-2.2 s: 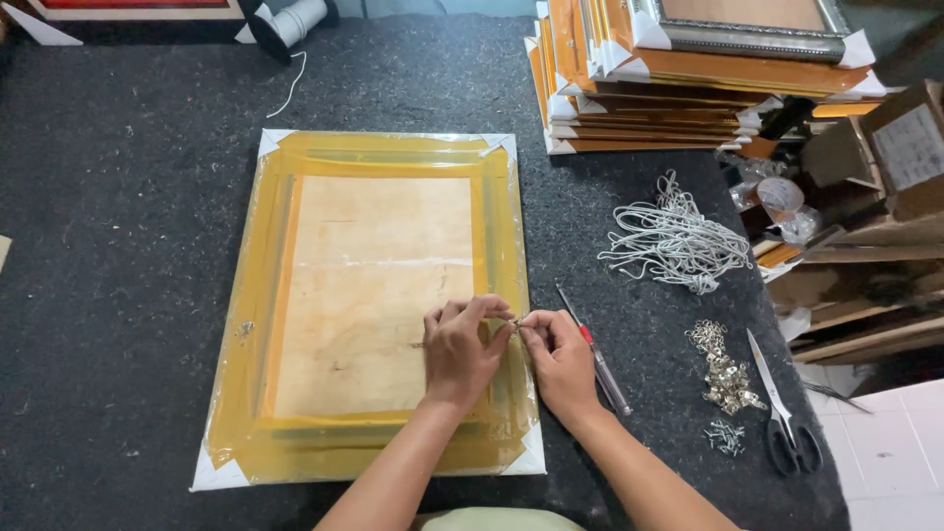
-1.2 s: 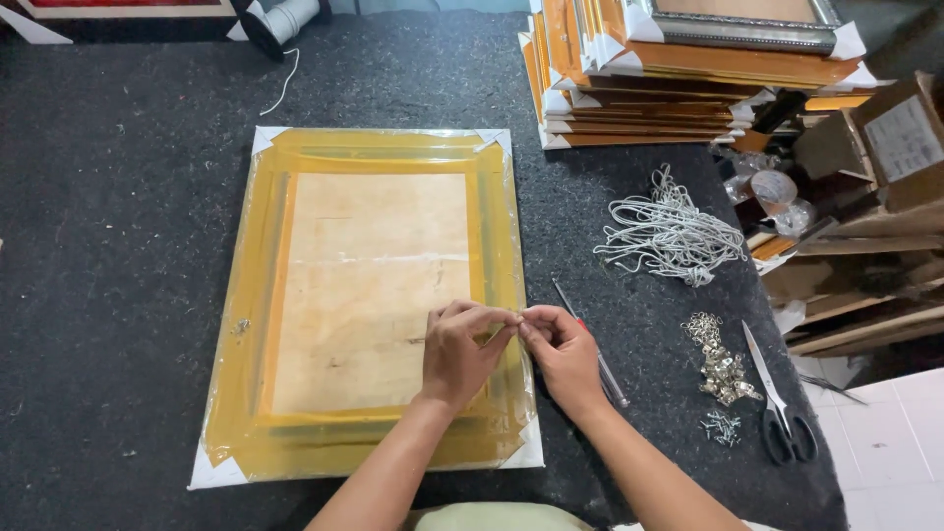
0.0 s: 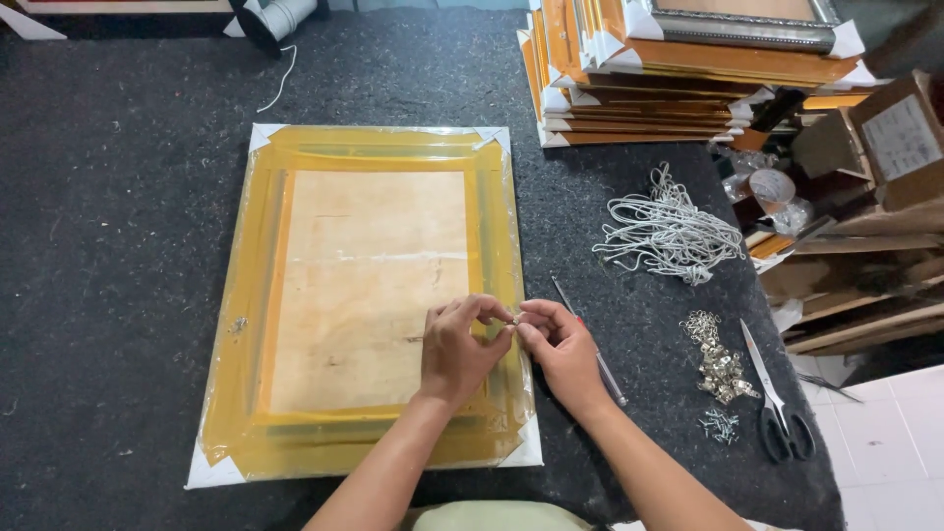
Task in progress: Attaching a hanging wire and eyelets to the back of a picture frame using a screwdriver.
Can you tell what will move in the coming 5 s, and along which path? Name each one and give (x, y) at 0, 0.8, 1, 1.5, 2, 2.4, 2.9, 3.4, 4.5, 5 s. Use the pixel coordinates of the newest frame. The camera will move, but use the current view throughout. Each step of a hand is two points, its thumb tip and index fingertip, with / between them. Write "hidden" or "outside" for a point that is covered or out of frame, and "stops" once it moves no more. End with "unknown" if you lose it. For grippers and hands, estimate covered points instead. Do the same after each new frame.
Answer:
small metal hanger clip: (515, 324) (525, 319) (531, 316) (550, 319) (559, 320) (556, 307) stops
left hand: (509, 329)/(504, 319) (522, 327)/(512, 308) (537, 326)/(522, 304) (553, 338)/(533, 300) (558, 342)/(537, 290) (556, 323)/(551, 305) (555, 322)/(555, 309) (557, 316)/(547, 300) (555, 315)/(522, 296) (547, 312)/(518, 297)
right hand: (522, 326)/(524, 304) (541, 312)/(531, 300) (543, 317)/(540, 291) (558, 327)/(558, 290) (571, 323)/(570, 291) (563, 316)/(572, 288) (566, 313)/(582, 292) stops

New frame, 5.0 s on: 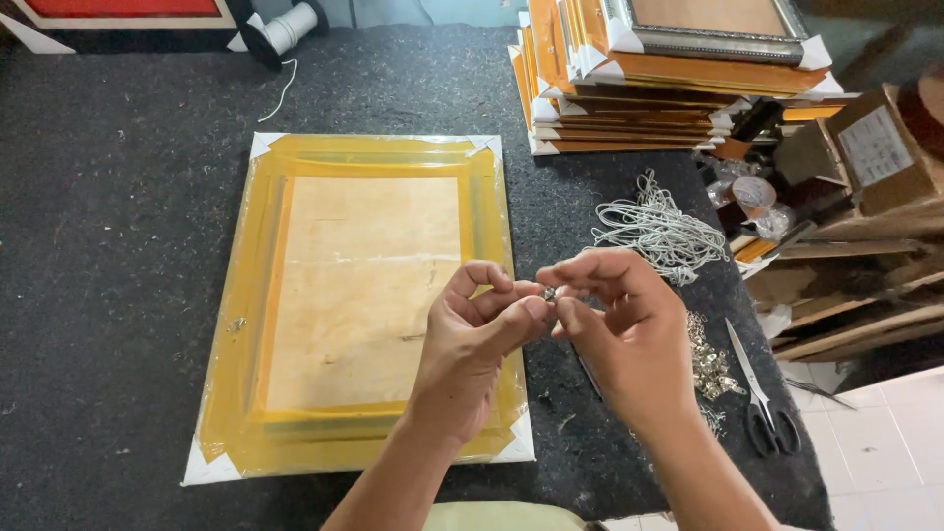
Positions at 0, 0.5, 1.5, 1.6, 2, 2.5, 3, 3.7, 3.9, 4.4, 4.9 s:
small metal hanger clip: (549, 294) (552, 295) (536, 285) (533, 286) (585, 343) (666, 386) (694, 404) (629, 385) (597, 372) (534, 372) (546, 345)
small shiny metal hanger piece: hidden hidden (553, 296) (574, 289) (736, 324) (760, 386) (744, 392) hidden hidden hidden hidden
left hand: (536, 303)/(508, 290) (541, 306)/(507, 294) (529, 300)/(496, 291) (526, 301)/(495, 295) (583, 347)/(585, 336) (662, 385)/(667, 384) (699, 405)/(694, 403) (623, 394)/(620, 386) (588, 382)/(581, 373) (536, 374)/(521, 374) (539, 341)/(534, 352)
right hand: (558, 299)/(567, 279) (563, 308)/(596, 301) (569, 291)/(595, 280) (587, 290)/(609, 279) (747, 318)/(772, 322) (775, 388)/(778, 385) (749, 399)/(742, 392) (680, 372)/(662, 365) (616, 365)/(613, 357) (553, 367)/(594, 367) (572, 339)/(627, 373)

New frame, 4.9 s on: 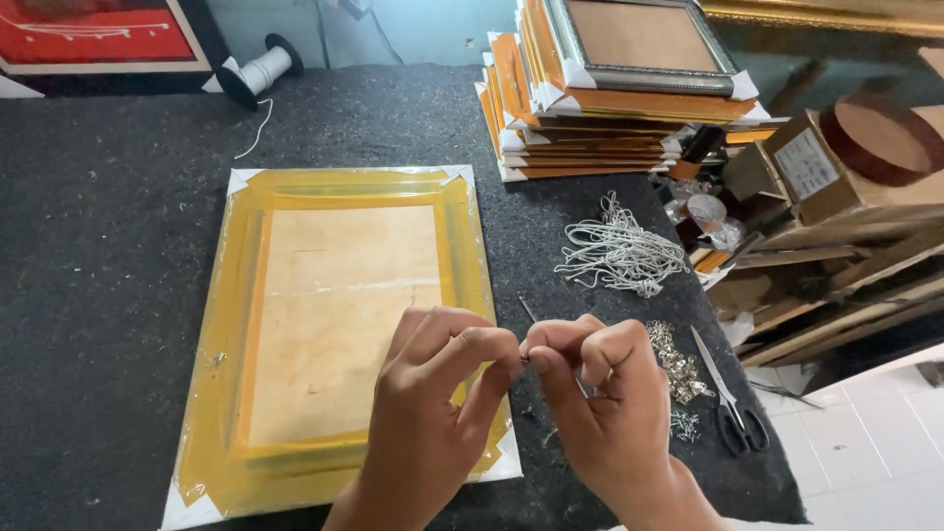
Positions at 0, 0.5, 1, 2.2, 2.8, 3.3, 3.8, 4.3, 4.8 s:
small metal hanger clip: (524, 358) (520, 332) (522, 328) (542, 331) (527, 325) (520, 341) (523, 348) (526, 355) (529, 360)
left hand: (517, 355)/(513, 365) (510, 334)/(508, 338) (502, 335)/(520, 345) (552, 345)/(547, 338) (512, 322)/(513, 338) (505, 327)/(492, 363) (505, 334)/(492, 367) (514, 340)/(496, 373) (510, 346)/(488, 379)
right hand: (547, 351)/(598, 378) (541, 337)/(588, 344) (540, 336)/(590, 337) (563, 331)/(615, 330) (547, 320)/(578, 315) (508, 352)/(530, 321) (512, 359)/(523, 331) (525, 366)/(533, 354) (523, 369)/(522, 351)

